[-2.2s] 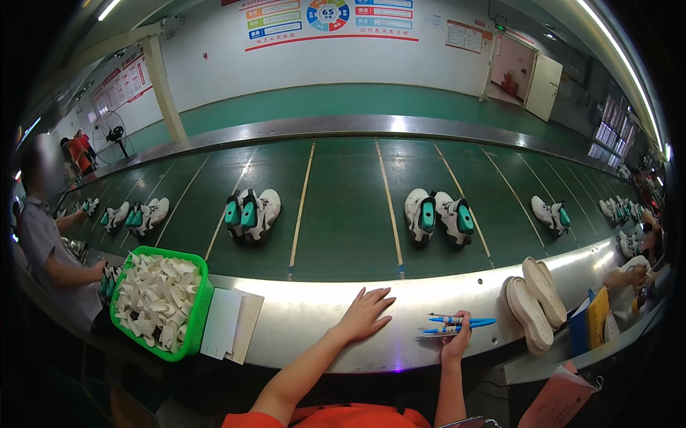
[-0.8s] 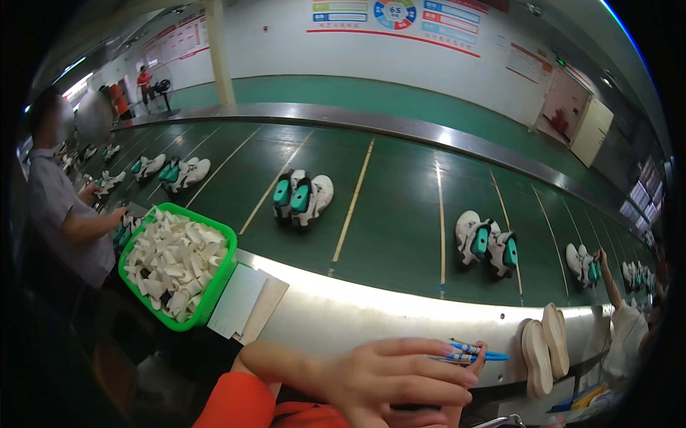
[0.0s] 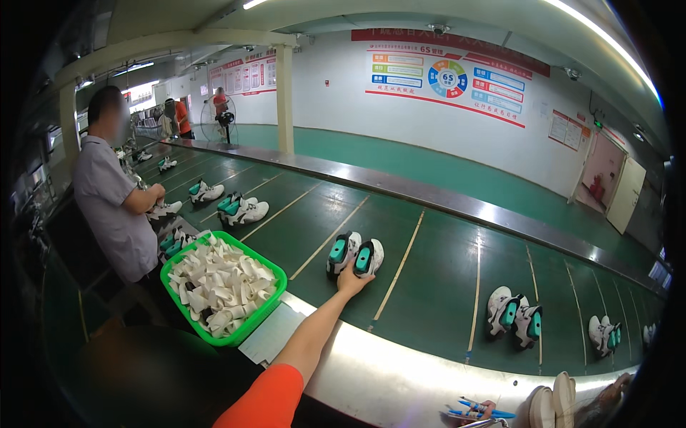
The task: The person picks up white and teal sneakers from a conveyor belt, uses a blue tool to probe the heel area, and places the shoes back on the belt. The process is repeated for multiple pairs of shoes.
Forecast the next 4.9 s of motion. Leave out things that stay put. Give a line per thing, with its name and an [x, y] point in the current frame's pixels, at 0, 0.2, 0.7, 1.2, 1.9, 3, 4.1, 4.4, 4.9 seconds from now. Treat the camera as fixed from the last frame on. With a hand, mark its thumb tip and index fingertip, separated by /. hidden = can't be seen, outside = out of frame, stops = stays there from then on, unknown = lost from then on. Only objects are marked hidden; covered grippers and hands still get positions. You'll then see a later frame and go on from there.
bundle of blue pens and probe: [478, 411] [477, 411] [474, 414] [475, 413] [485, 419] outside outside outside outside
white and teal sneaker: [368, 259] [373, 275] [388, 375] [388, 376] [408, 410] [408, 413] [384, 389] [385, 396] [386, 397]
left hand: [372, 276]/[355, 260] [372, 296]/[358, 281] [377, 414]/[363, 367] [414, 346]/[403, 339] [424, 411]/[429, 391] [428, 412]/[438, 391] [404, 362]/[388, 346] [392, 374]/[379, 350] outside
right hand: [493, 405]/[487, 401] [489, 408]/[481, 406] [492, 410]/[484, 408] [489, 408]/[480, 407] [482, 418]/[496, 412] outside [470, 427]/[462, 425] [462, 422]/[452, 422] [466, 423]/[453, 424]

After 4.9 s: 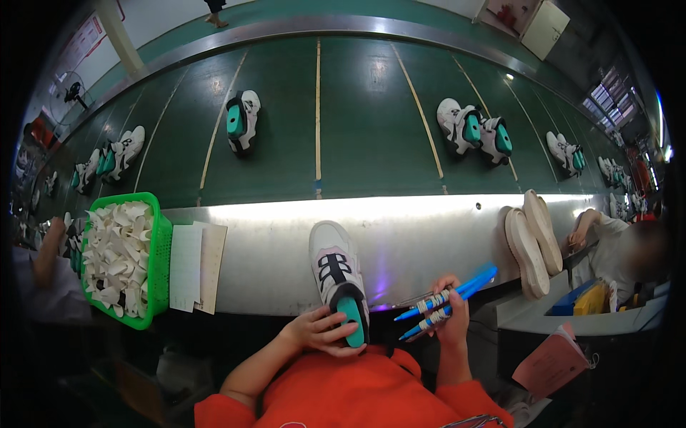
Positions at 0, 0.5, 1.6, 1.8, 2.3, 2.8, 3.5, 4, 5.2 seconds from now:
bundle of blue pens and probe: [444, 305] [469, 347] [459, 349] [459, 349] [458, 347] [461, 337] [451, 268] [433, 258] [426, 251]
white and teal sneaker: [339, 285] [332, 318] [336, 308] [337, 307] [334, 302] [320, 302] [342, 323] [316, 124] [316, 124]
white and teal sneaker: [241, 121] [241, 121] [241, 121] [241, 121] [241, 121] [241, 121] [241, 121] [241, 121] [312, 241]
left hand: [351, 338]/[364, 349] [376, 353]/[376, 300] [380, 344]/[379, 290] [380, 344]/[380, 290] [380, 341]/[379, 286] [380, 322]/[365, 245] [364, 348]/[379, 359] [295, 166]/[281, 149] [304, 198]/[285, 192]
right hand: [456, 290]/[440, 291] [492, 349]/[467, 329] [473, 355]/[456, 334] [472, 356]/[457, 335] [471, 360]/[455, 337] [427, 358]/[423, 326] [458, 257]/[450, 253] [445, 248]/[436, 246] [436, 240]/[426, 239]

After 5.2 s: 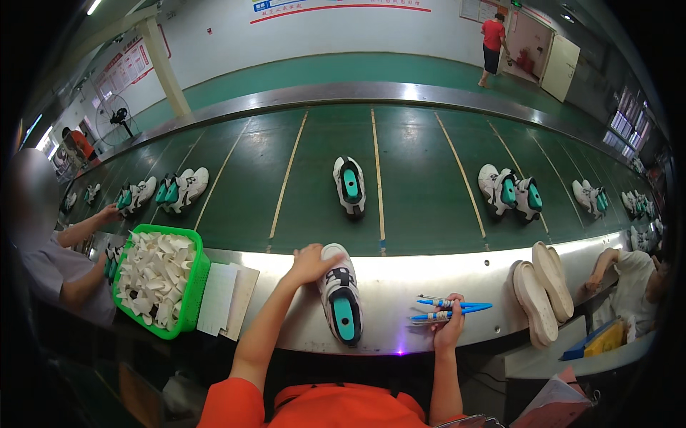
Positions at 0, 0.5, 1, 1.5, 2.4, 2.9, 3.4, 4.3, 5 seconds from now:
bundle of blue pens and probe: [449, 310] [454, 310] [444, 368] [447, 362] [465, 353] [463, 337] [455, 354] [427, 367] [427, 367]
white and teal sneaker: [340, 293] [358, 345] [369, 337] [369, 336] [348, 307] [346, 315] [326, 315] [323, 311] [318, 308]
left hand: [339, 256]/[323, 249] [384, 337]/[379, 310] [401, 331]/[398, 305] [401, 333]/[401, 306] [353, 270]/[334, 259] [357, 359]/[374, 378] [365, 364]/[356, 310] [372, 364]/[366, 308] [371, 360]/[365, 302]
right hand: [459, 300]/[450, 299] [457, 305]/[459, 300] [424, 371]/[464, 364] [421, 367]/[467, 360] [460, 351]/[473, 340] [468, 334]/[471, 325] [476, 345]/[465, 342] [433, 373]/[432, 356] [426, 378]/[426, 358]

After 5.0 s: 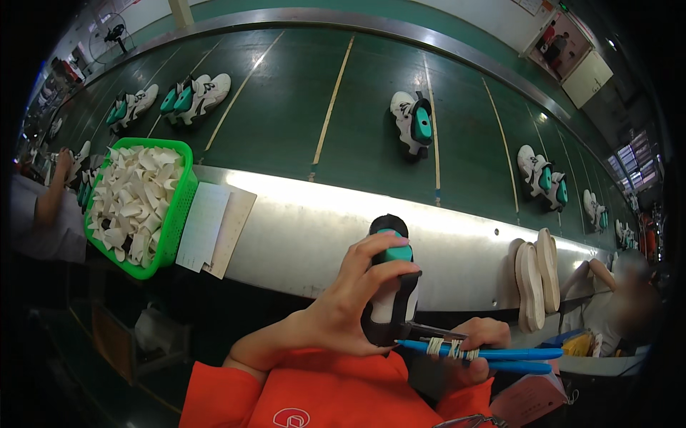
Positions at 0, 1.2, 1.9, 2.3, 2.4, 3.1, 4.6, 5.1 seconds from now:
bundle of blue pens and probe: [469, 352] [461, 283] [453, 269] stops
white and teal sneaker: [390, 282] [389, 308] [407, 122] stops
left hand: [401, 333]/[417, 266] [363, 351]/[375, 354] [394, 235]/[400, 198] [341, 239]/[327, 201] [341, 239]/[327, 201] [342, 240]/[328, 203] [421, 408]/[435, 399] [364, 251]/[368, 236]
right hand: [471, 366]/[466, 340] [474, 274]/[466, 270] [467, 264]/[458, 260] [467, 263]/[458, 260] [467, 263]/[459, 260] [469, 264]/[460, 261] [466, 262]/[456, 258] [471, 265]/[461, 261]

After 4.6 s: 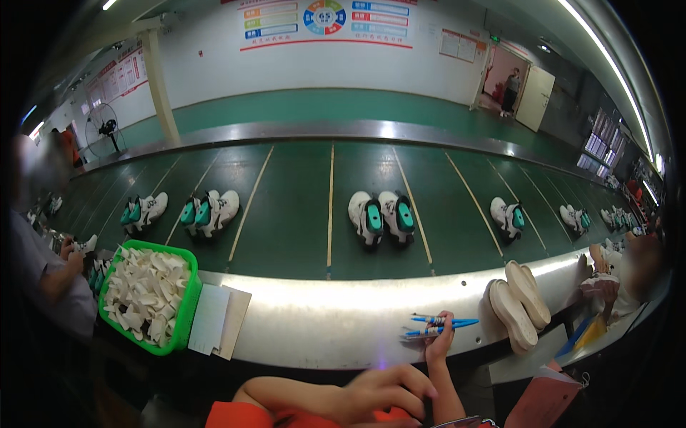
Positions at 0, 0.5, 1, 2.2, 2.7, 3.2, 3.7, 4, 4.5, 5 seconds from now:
bundle of blue pens and probe: [438, 325] [441, 327] [437, 329] [430, 326] [429, 326] [432, 326] [416, 353] [390, 358] [396, 354] [416, 360]
white and teal sneaker: [220, 212] [220, 212] [225, 212] [316, 304] [317, 308] [320, 347] [309, 335] [303, 333] [293, 332] [298, 336]
left hand: [418, 427]/[426, 414] [340, 314]/[338, 300] [231, 225]/[206, 224] [295, 303]/[279, 289] [324, 282]/[310, 268] [335, 341]/[329, 319] [347, 335]/[342, 313] [345, 335]/[340, 312] [346, 338]/[343, 313] [351, 347]/[345, 323]
right hand: [451, 316]/[441, 316] [456, 317]/[447, 317] [449, 319]/[440, 320] [441, 317]/[431, 318] [435, 316]/[429, 317] [435, 316]/[434, 316] [407, 356]/[436, 342] [368, 366]/[408, 353] [372, 358]/[416, 348] [398, 363]/[437, 349]

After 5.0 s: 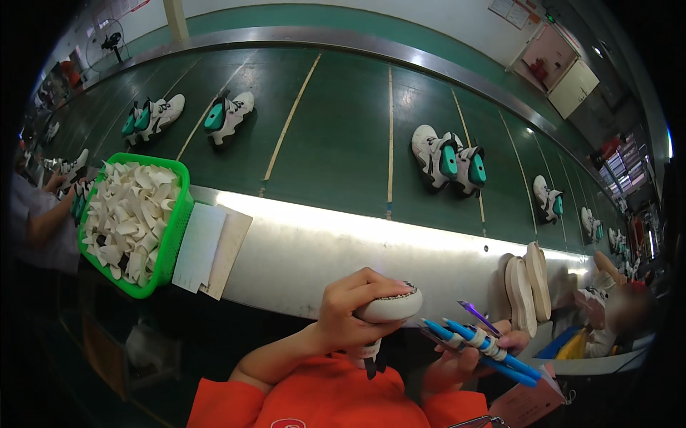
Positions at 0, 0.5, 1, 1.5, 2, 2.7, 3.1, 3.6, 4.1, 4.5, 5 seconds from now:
bundle of blue pens and probe: [480, 346] [447, 324] [432, 318] [458, 335] [447, 356] [450, 359] [437, 337] [443, 297] [429, 275] [424, 277] [412, 255]
white and teal sneaker: [377, 324] [336, 262] [336, 284] [353, 296] [367, 297] [370, 291] [360, 272] [340, 313] [361, 173] [364, 148] [364, 148]
white and teal sneaker: [228, 116] [228, 116] [228, 116] [228, 116] [228, 116] [228, 116] [228, 116] [228, 116] [228, 116] [228, 116] [269, 111]
left hand: [402, 315]/[405, 287] [349, 229]/[333, 201] [336, 343]/[336, 337] [364, 341]/[372, 291] [375, 338]/[385, 286] [377, 331]/[385, 269] [372, 313]/[372, 237] [338, 358]/[350, 362] [361, 231]/[370, 194] [269, 136]/[234, 119] [268, 131]/[253, 113]
right hand: [465, 349]/[500, 335] [444, 317]/[447, 309] [437, 306]/[433, 303] [477, 327]/[460, 320] [460, 363]/[444, 343] [438, 366]/[432, 341] [420, 344]/[419, 320] [453, 287]/[446, 284] [437, 273]/[431, 268] [434, 272]/[426, 267] [428, 247]/[418, 246]

